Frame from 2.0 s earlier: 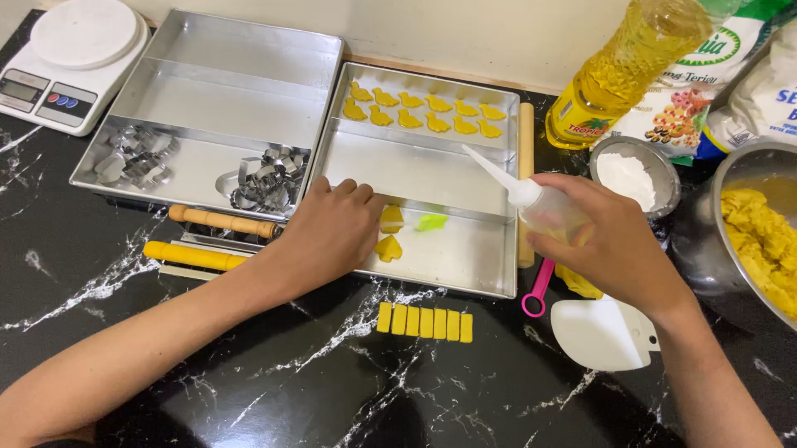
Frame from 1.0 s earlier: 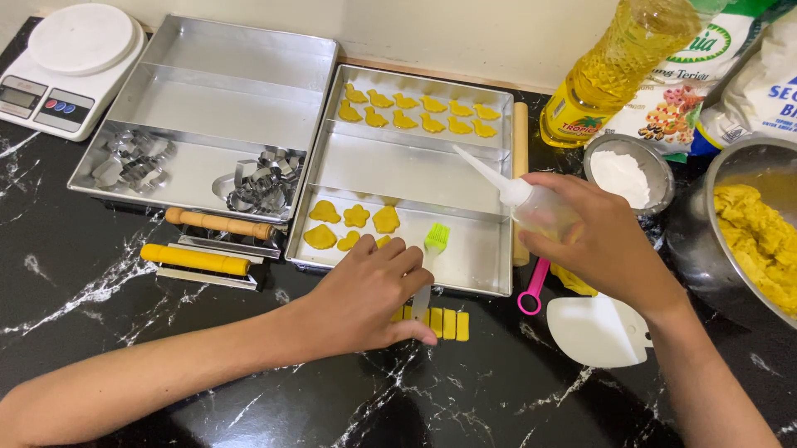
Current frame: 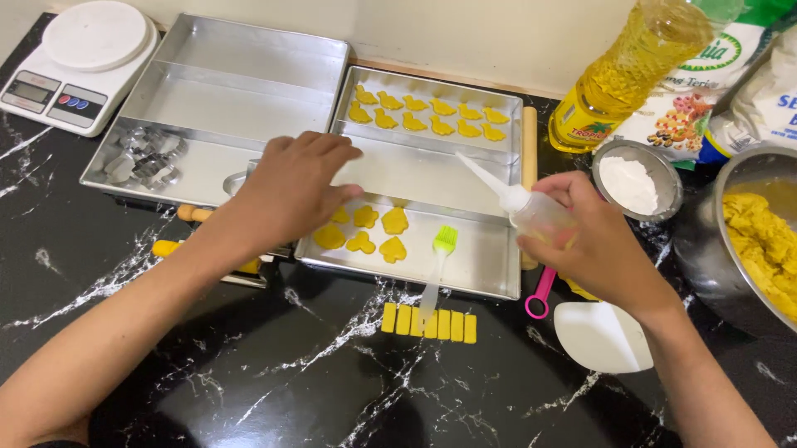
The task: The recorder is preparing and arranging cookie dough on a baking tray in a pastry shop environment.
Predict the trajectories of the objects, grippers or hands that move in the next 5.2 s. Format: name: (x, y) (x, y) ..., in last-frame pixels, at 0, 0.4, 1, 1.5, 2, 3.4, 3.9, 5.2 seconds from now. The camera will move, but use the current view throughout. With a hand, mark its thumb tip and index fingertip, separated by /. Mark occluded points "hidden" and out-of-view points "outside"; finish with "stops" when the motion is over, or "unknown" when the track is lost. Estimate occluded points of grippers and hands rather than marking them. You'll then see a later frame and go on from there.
clear plastic squeeze bottle: (538, 214) (472, 203) (427, 172) (405, 170) (421, 162) (434, 180) (468, 162) (487, 163)
left hand: (358, 192)/(355, 154) (325, 183)/(329, 138) (319, 191)/(335, 141) (319, 191)/(335, 144) (323, 184)/(337, 143) (320, 187)/(336, 144) stops
right hand: (522, 238)/(540, 191) (464, 229)/(462, 178) (431, 194)/(414, 149) (415, 190)/(392, 147) (430, 180)/(407, 139) (443, 201)/(420, 159) (472, 184)/(459, 138) (494, 188)/(477, 138)

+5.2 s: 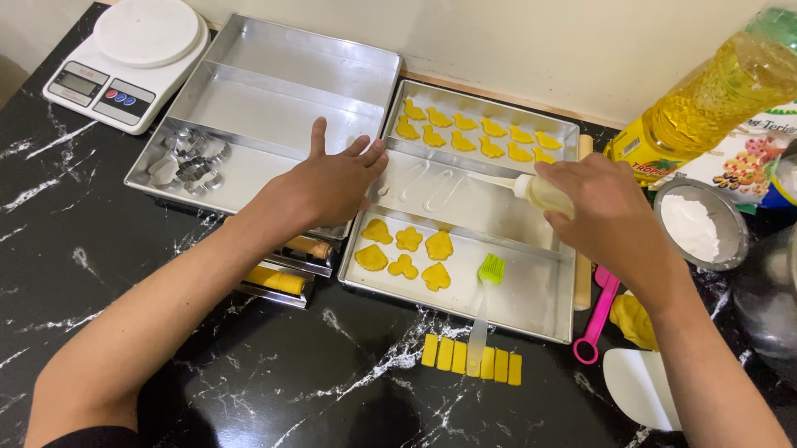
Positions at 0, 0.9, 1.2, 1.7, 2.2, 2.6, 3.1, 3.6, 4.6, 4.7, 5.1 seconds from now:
clear plastic squeeze bottle: (545, 194) (543, 224) (563, 211) (565, 225) (575, 236) (595, 211) (590, 240) (607, 230) (615, 258) (618, 251) (605, 214)
left hand: (361, 203)/(382, 157) (374, 211)/(393, 161) (414, 215)/(431, 157) (412, 210)/(418, 154) stops
right hand: (551, 219)/(539, 167) (553, 245)/(530, 194) (570, 232)/(555, 185) (572, 248)/(558, 199) (590, 260)/(564, 208) (610, 231)/(590, 187) (603, 265)/(577, 213) (622, 246)/(599, 204) (648, 280)/(616, 230) (650, 274)/(620, 224) (626, 232)/(618, 198)

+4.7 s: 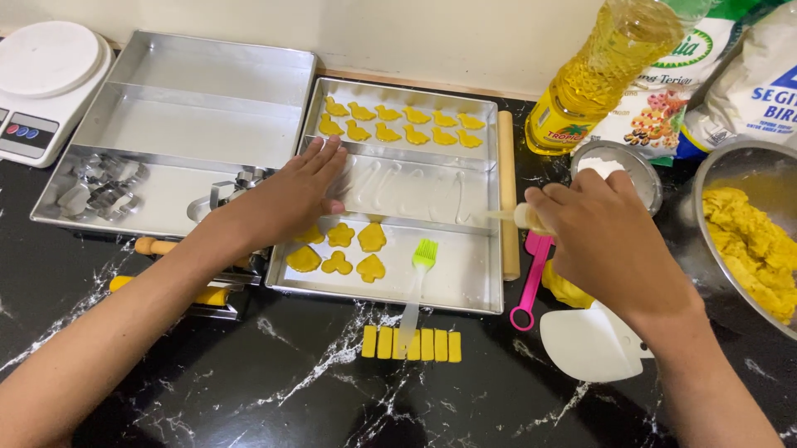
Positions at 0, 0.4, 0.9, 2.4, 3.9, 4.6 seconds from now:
clear plastic squeeze bottle: (534, 219) (519, 186) (589, 207) (580, 181) (547, 156) (550, 164)
left hand: (339, 207)/(340, 152) (339, 208)/(339, 150) (338, 207)/(337, 150) (461, 220)/(473, 168) (495, 203)/(498, 175) (458, 192)/(451, 192)
right hand: (564, 237)/(533, 193) (540, 200)/(528, 169) (531, 225)/(531, 211) (569, 201)/(584, 146) (542, 181)/(579, 127) (587, 165)/(592, 171)

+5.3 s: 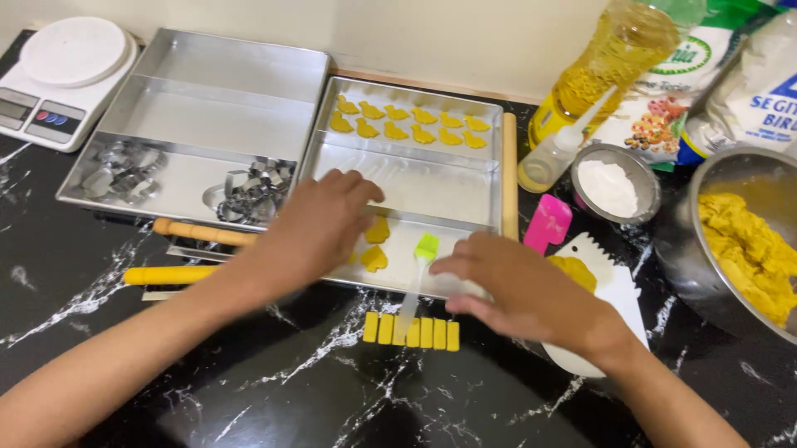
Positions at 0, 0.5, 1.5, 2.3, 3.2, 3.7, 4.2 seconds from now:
green silicone pastry brush with clear handle: (413, 285) (421, 283) (432, 249) (465, 223) (502, 163) stops
left hand: (369, 222)/(375, 202) (384, 255)/(387, 226) (229, 278)/(229, 262) (390, 258)/(379, 231) (411, 232)/(404, 207) stops
right hand: (452, 306)/(437, 270) (427, 321)/(406, 303) (432, 260)/(414, 243) (454, 223)/(449, 210) (511, 131)/(508, 137) stops

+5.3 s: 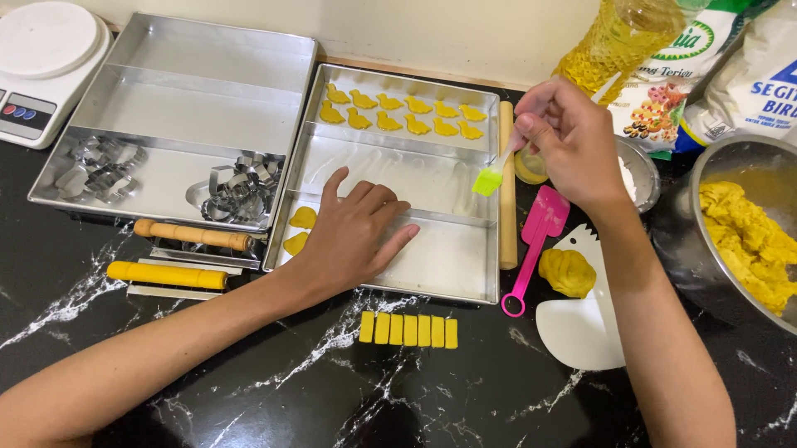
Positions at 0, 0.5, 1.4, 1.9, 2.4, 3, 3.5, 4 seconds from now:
green silicone pastry brush with clear handle: (506, 154) (487, 174) (494, 151) (487, 157) (477, 173) (465, 166) (473, 159) (456, 167)
right hand: (521, 117)/(523, 114) (490, 147)/(490, 145) (481, 149)/(492, 145) (475, 157)/(489, 153) (473, 167)/(477, 164) (477, 145)/(480, 141) (467, 147)/(467, 143) (443, 169)/(444, 164)

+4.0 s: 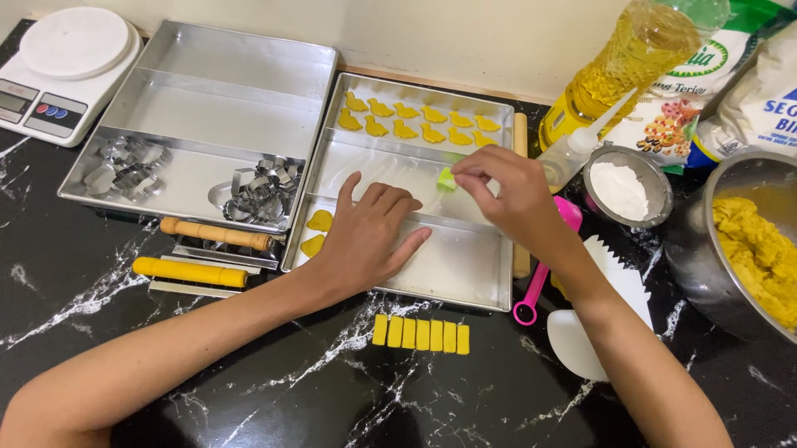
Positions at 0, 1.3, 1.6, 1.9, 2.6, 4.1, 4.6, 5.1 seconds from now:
green silicone pastry brush with clear handle: (471, 175) (477, 162) (462, 179) (460, 190) (454, 181) (444, 145) (439, 165) (432, 174)
left hand: (424, 234)/(415, 206) (421, 235)/(412, 214) (421, 234)/(412, 214) (419, 232)/(409, 213) (418, 232)/(408, 213) (327, 201)/(326, 197) (420, 189)/(423, 162) (424, 181)/(414, 177)
right hand: (459, 177)/(459, 172) (479, 161)/(477, 154) (452, 190)/(448, 182) (461, 186)/(457, 179) (470, 168)/(468, 160) (452, 139)/(443, 133) (439, 166)/(459, 152) (451, 175)/(464, 161)

